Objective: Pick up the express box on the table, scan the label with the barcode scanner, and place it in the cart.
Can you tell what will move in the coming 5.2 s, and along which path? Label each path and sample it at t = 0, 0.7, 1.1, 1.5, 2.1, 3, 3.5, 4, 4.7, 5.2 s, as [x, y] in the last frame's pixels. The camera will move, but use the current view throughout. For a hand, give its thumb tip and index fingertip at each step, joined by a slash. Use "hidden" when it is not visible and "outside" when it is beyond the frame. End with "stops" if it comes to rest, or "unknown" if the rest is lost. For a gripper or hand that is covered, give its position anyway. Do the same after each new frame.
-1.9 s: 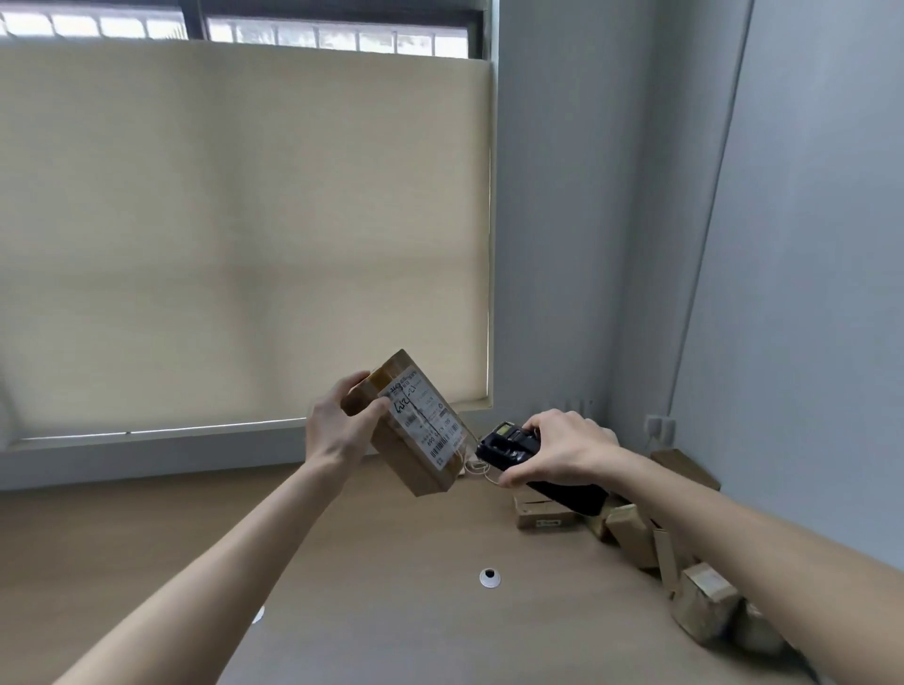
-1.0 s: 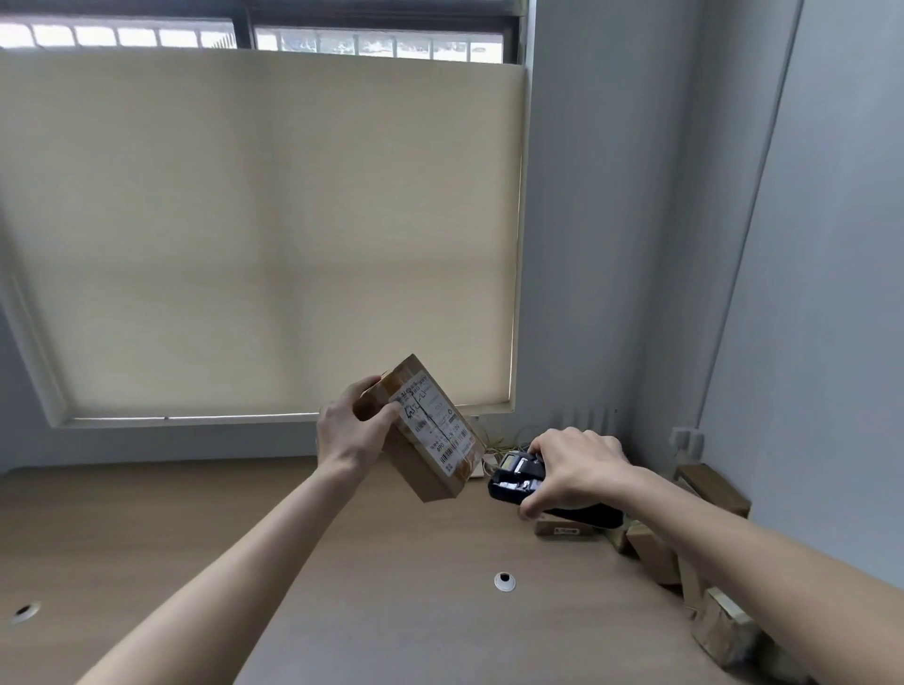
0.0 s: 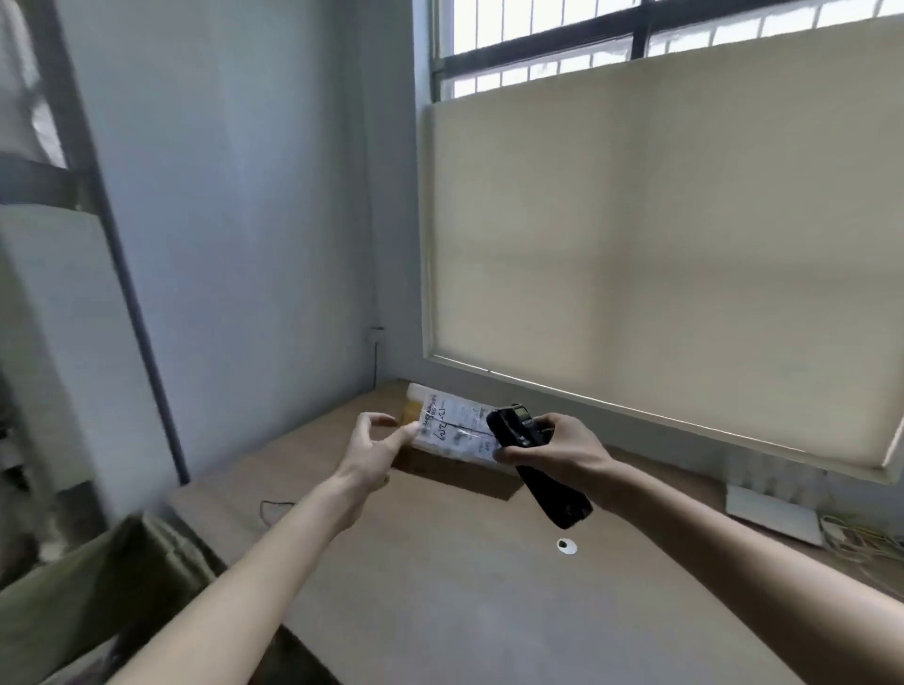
black barcode scanner: [538, 468] [67, 540] [76, 563] [96, 589] [169, 503] outside outside outside outside outside
cardboard box with orange tape and white label: [455, 441] outside outside outside outside hidden hidden hidden hidden hidden
left hand: [417, 425]/[398, 426] outside outside outside [82, 502]/[79, 491] [709, 566]/[697, 525] outside outside outside outside
right hand: [495, 462]/[514, 446] [1, 560]/[51, 535] [23, 582]/[68, 552] [48, 608]/[93, 576] [139, 513]/[169, 500] [833, 681]/[892, 676] outside outside outside outside

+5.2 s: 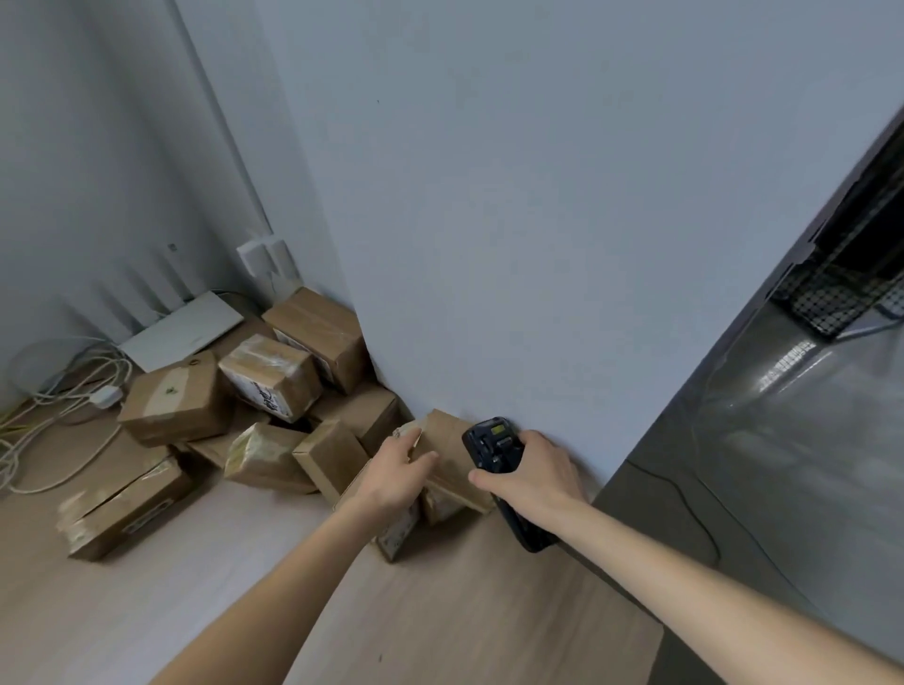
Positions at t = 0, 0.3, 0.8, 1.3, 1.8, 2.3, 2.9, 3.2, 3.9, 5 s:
black barcode scanner: [507, 483] [483, 477] outside hidden hidden hidden hidden hidden hidden hidden
small cardboard box with red-striped label: [453, 459] [416, 462] outside hidden hidden hidden hidden hidden hidden hidden
left hand: [433, 453]/[437, 442] [385, 444]/[371, 455] outside unknown
right hand: [469, 474]/[506, 449] [433, 463]/[476, 425] outside unknown

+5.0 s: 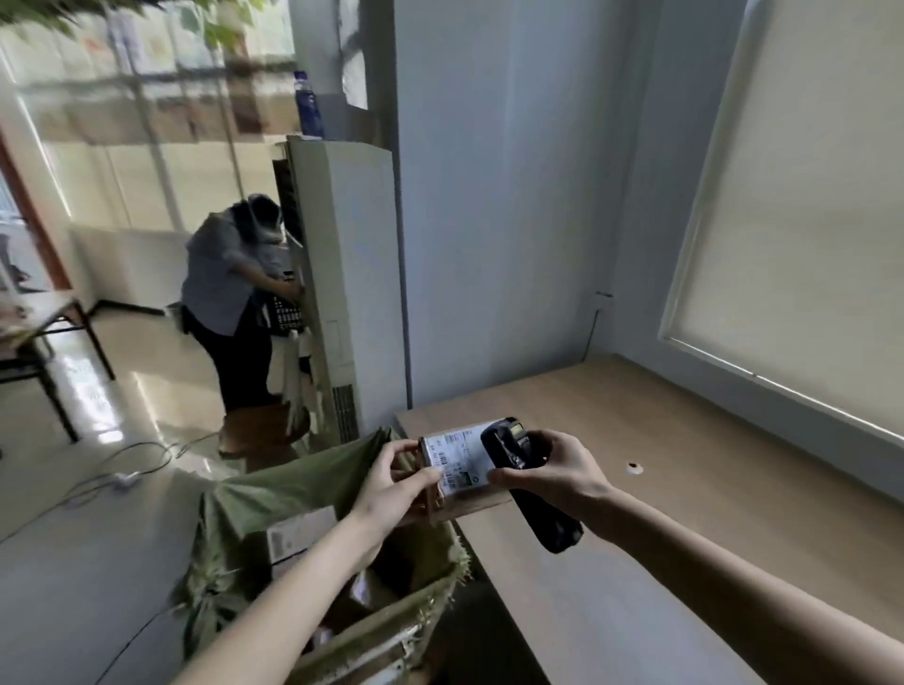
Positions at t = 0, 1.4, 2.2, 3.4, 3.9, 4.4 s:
black barcode scanner: [531, 483] [408, 476] outside hidden hidden hidden
small cardboard box with red-striped label: [463, 470] [346, 492] hidden hidden hidden hidden
left hand: [440, 476]/[425, 453] [334, 470]/[328, 474] [831, 441]/[810, 416] unknown
right hand: [490, 479]/[507, 455] [383, 474]/[401, 465] outside unknown

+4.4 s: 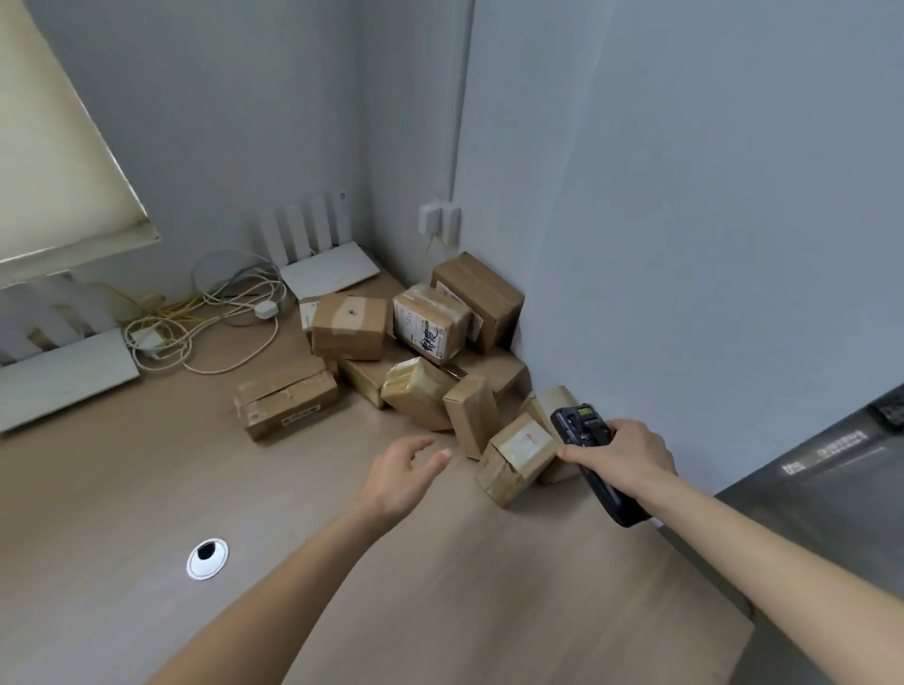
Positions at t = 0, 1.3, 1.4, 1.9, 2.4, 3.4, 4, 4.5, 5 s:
black barcode scanner: [599, 465] [587, 447] [574, 453] [423, 661] outside hidden hidden hidden hidden
cardboard box with handwritten numbers on label: [516, 459] [473, 420] [460, 414] [265, 525] outside outside hidden hidden hidden
left hand: [450, 447]/[434, 433] [484, 411]/[433, 394] [458, 409]/[416, 399] outside/[135, 650] unknown
right hand: [557, 451]/[586, 444] [542, 428]/[564, 421] [525, 438]/[543, 428] [289, 672]/[371, 576] unknown

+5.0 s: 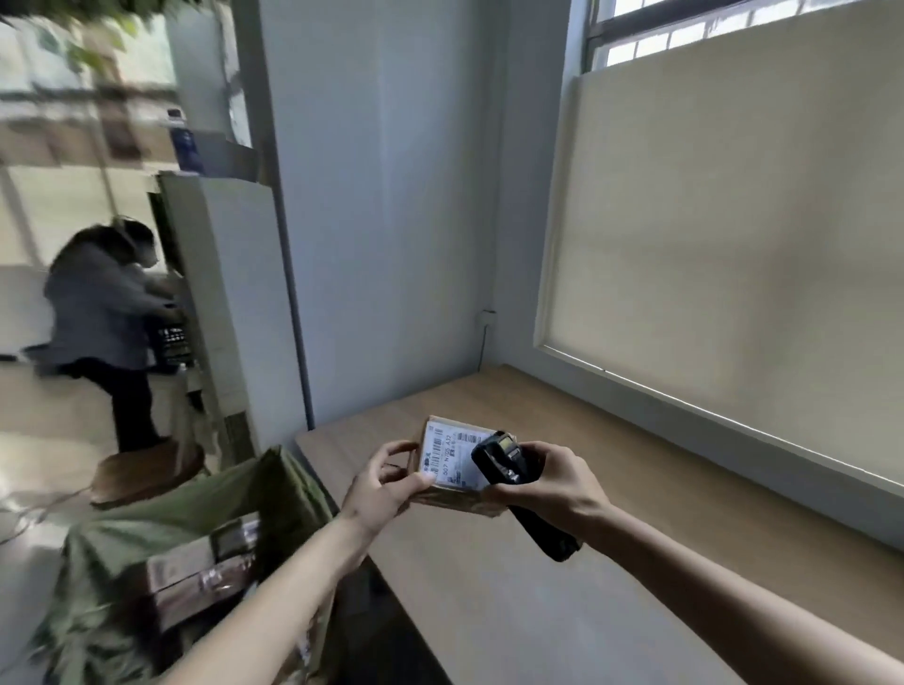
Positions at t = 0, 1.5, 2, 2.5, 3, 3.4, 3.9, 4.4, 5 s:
black barcode scanner: [525, 494] [287, 513] [344, 477] [613, 582] hidden hidden outside outside outside
cardboard box with handwritten numbers on label: [459, 465] [274, 582] [274, 582] hidden hidden hidden hidden hidden hidden
left hand: [435, 479]/[422, 445] [222, 543]/[206, 541] [279, 473]/[281, 461] [499, 498]/[500, 472] outside outside outside outside outside
right hand: [488, 494]/[499, 468] [260, 522]/[280, 505] [318, 485]/[342, 458] [571, 569]/[612, 568] unknown

